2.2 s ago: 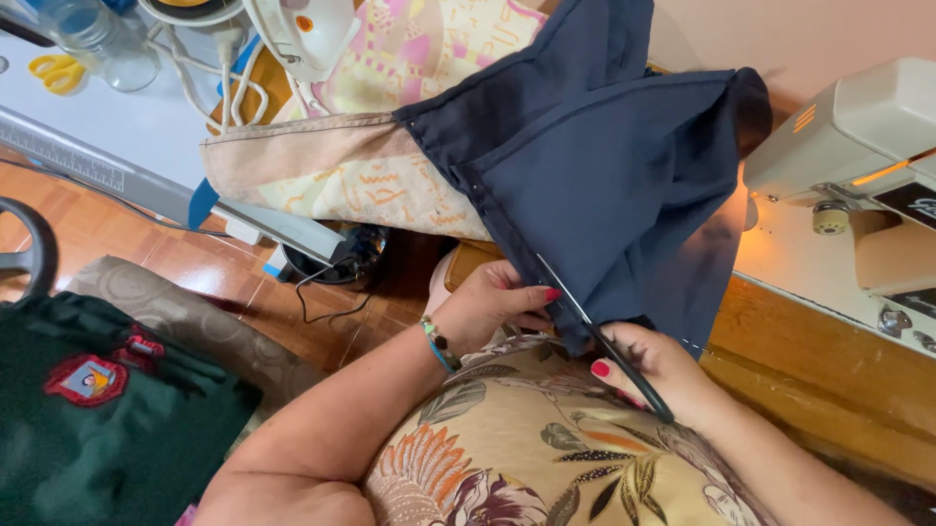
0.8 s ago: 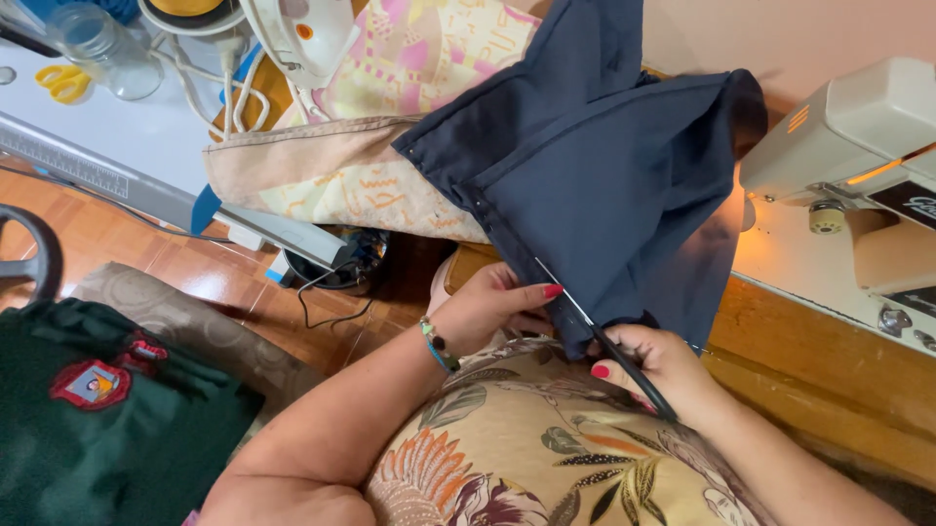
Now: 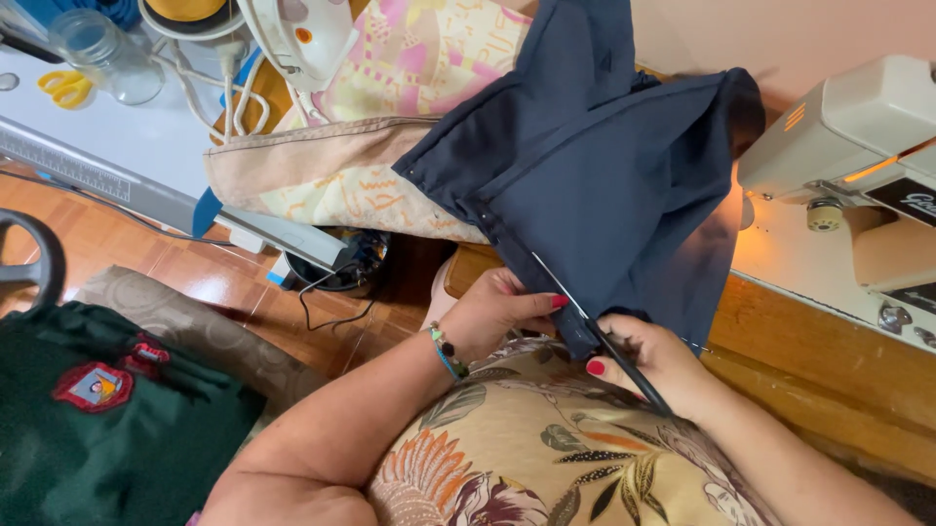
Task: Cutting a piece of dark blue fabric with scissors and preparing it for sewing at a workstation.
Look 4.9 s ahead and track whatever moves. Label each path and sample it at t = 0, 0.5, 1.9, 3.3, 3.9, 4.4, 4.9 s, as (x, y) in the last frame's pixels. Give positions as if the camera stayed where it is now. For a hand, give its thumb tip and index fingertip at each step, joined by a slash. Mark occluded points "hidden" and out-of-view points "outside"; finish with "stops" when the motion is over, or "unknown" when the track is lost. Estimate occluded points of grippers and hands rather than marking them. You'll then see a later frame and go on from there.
black-handled scissors: (600, 335) (596, 331) (594, 326) (596, 326) (588, 318) (600, 325) (600, 326)
left hand: (573, 304)/(571, 292) (576, 307)/(573, 296) (567, 304)/(566, 294) (562, 298)/(560, 293) (570, 307)/(568, 301) (533, 286)/(532, 282) (538, 291)/(533, 283)
right hand: (585, 364)/(586, 346) (585, 356)/(589, 350) (583, 354)/(591, 346) (588, 358)/(607, 357) (577, 346)/(592, 346) (592, 356)/(607, 357) (590, 357)/(597, 351)

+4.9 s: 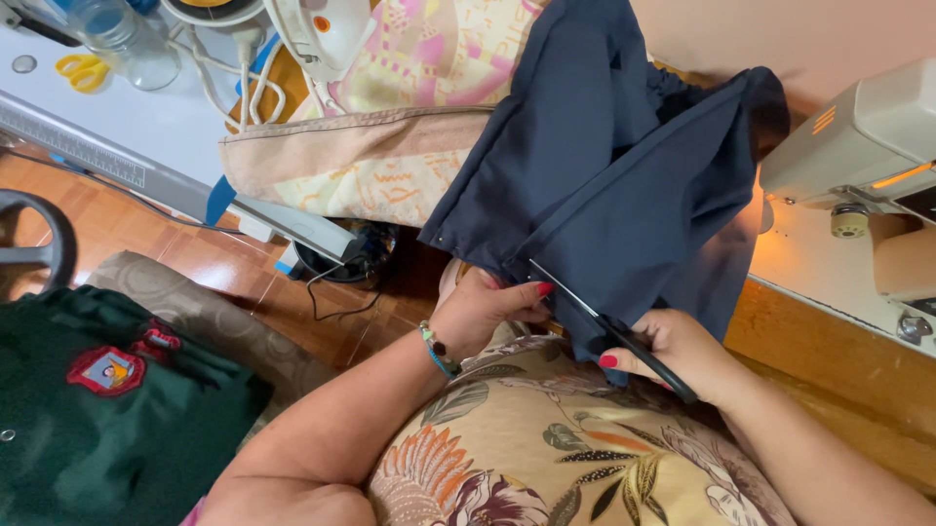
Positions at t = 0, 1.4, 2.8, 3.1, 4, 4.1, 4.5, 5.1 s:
dark blue fabric garment: (617, 184) (617, 185) (589, 205) (583, 202) (614, 190) stops
black-handled scissors: (610, 327) (597, 320) (598, 84) (547, 56) (543, 266) (533, 265) (517, 275) (520, 267)
left hand: (549, 290)/(543, 282) (531, 282)/(530, 292) (512, 288)/(513, 282) (509, 300)/(510, 294) (500, 288)/(478, 282) (498, 285)/(482, 295) (480, 293)/(459, 290) (523, 285)/(505, 278)
right hand: (599, 358)/(605, 352) (592, 356)/(605, 354) (627, 104)/(617, 60) (589, 85)/(573, 39) (557, 295)/(546, 237) (556, 294)/(539, 238) (537, 292)/(522, 244) (545, 292)/(527, 242)

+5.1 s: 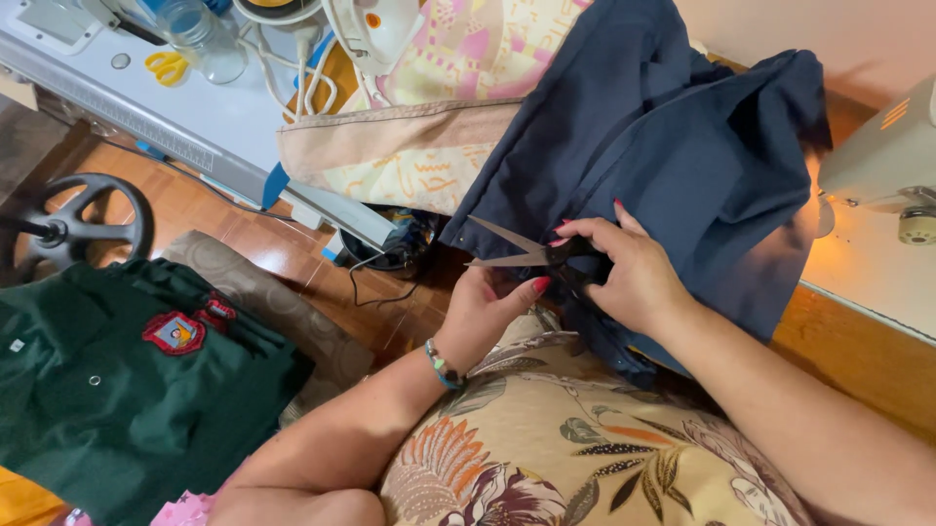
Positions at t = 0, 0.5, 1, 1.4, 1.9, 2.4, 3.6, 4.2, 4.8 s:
black-handled scissors: (553, 256) (625, 260) (676, 352) (653, 336) (602, 307) (592, 304) (587, 303) stops
left hand: (553, 272)/(537, 266) (538, 278)/(538, 276) (537, 279)/(538, 282) (541, 281)/(538, 306) (541, 287)/(547, 282) (541, 292)/(542, 283) (542, 285)/(543, 290) (537, 292)/(541, 291) (512, 277)/(514, 280)
right hand: (577, 283)/(561, 231) (611, 304)/(613, 251) (671, 394)/(680, 388) (646, 370)/(645, 363) (593, 339)/(602, 328) (587, 340)/(591, 319) (568, 344)/(580, 322) (574, 338)/(591, 329) (573, 333)/(592, 327)

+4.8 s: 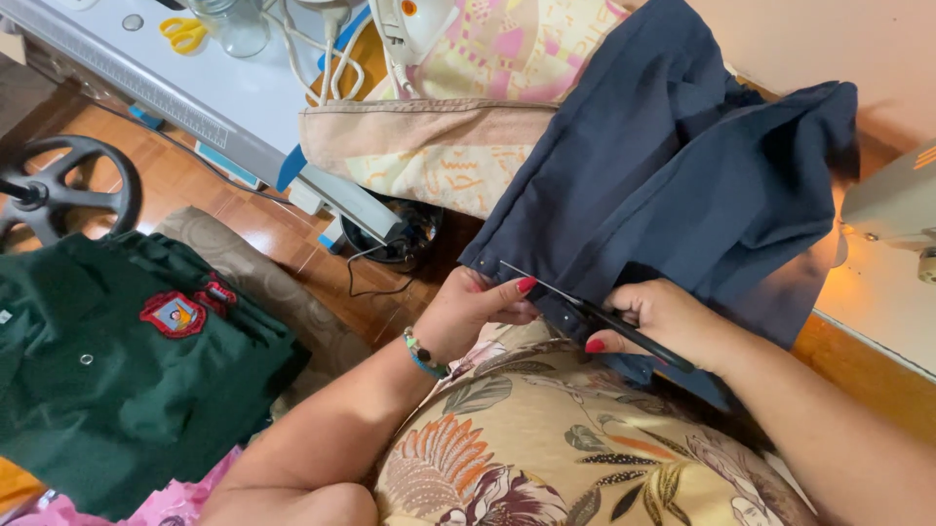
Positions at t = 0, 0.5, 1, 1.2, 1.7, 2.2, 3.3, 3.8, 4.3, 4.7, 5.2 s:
black-handled scissors: (595, 313) (591, 313) (588, 312) (587, 312) (581, 310) (584, 312) (579, 318) (575, 312) stops
left hand: (532, 284)/(533, 288) (540, 288)/(537, 298) (537, 293)/(535, 297) (538, 296)/(535, 297) (544, 296)/(540, 297) (546, 298)/(543, 297) (525, 291)/(518, 295) (529, 292)/(521, 295) (520, 291)/(516, 293) stops
right hand: (586, 343)/(604, 339) (573, 344)/(596, 335) (566, 346)/(595, 338) (558, 349)/(591, 342) (557, 350)/(590, 342) (558, 344)/(596, 344) (556, 347)/(590, 343) (559, 346)/(588, 342) (548, 344)/(577, 342) (553, 341)/(587, 336) (549, 338)/(577, 334)

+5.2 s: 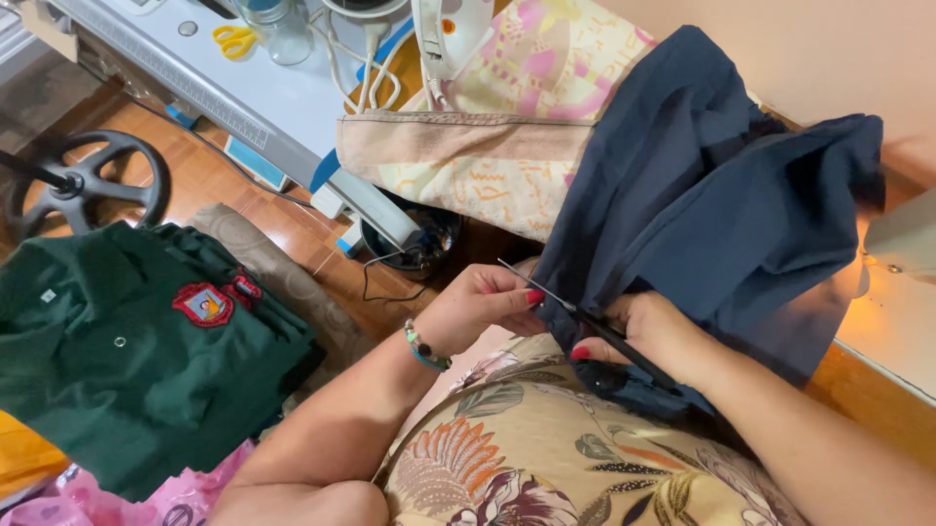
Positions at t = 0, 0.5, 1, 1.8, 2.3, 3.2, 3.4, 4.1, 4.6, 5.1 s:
dark blue fabric garment: (702, 222) (712, 223) (729, 240) (729, 240) (729, 240) (742, 243) (729, 237) (710, 221) stops
black-handled scissors: (588, 321) (585, 327) (626, 357) outside outside stops
narrow dark blue fabric strip: (567, 340) (552, 340) (548, 364) (576, 402) (848, 422) hidden hidden hidden outside outside
left hand: (539, 299)/(542, 306) (538, 308)/(539, 316) (534, 331)/(533, 345) (620, 389)/(608, 392) (832, 398)/(841, 382) (518, 287)/(542, 257) (520, 287)/(541, 259) (522, 284)/(518, 260) (557, 262)/(555, 233) (521, 221)/(530, 214)
right hand: (567, 350)/(594, 348) (560, 351)/(576, 339) (608, 391)/(603, 363) (932, 436)/outside (874, 479)/(873, 424) (619, 342)/(624, 300) (557, 319)/(573, 279) (570, 254)/(571, 247) (570, 254)/(568, 245) (620, 315)/(623, 264)

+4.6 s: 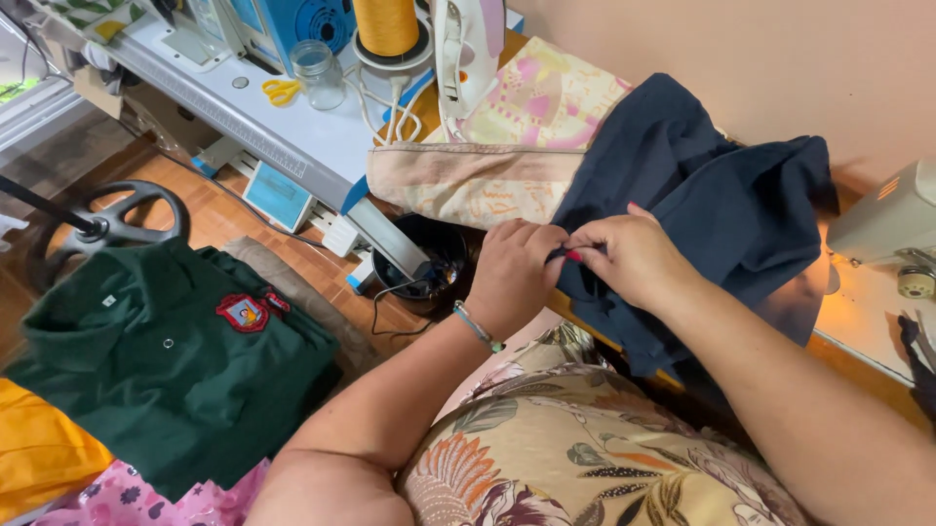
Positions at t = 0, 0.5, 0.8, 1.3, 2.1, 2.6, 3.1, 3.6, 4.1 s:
left hand: (565, 259)/(562, 233) (533, 225)/(540, 219) (537, 203)/(541, 204) (561, 198)/(562, 192) (582, 202)/(586, 191) (546, 278)/(551, 252) (524, 293)/(522, 293) (541, 299)/(543, 299) (441, 311)/(438, 310)
right hand: (576, 254)/(573, 247) (622, 306)/(622, 261) (618, 292)/(632, 249) (615, 253)/(617, 239) (627, 248)/(616, 243) (624, 250)/(617, 243) (611, 254)/(606, 252) (609, 255)/(606, 253) (621, 251)/(617, 249)

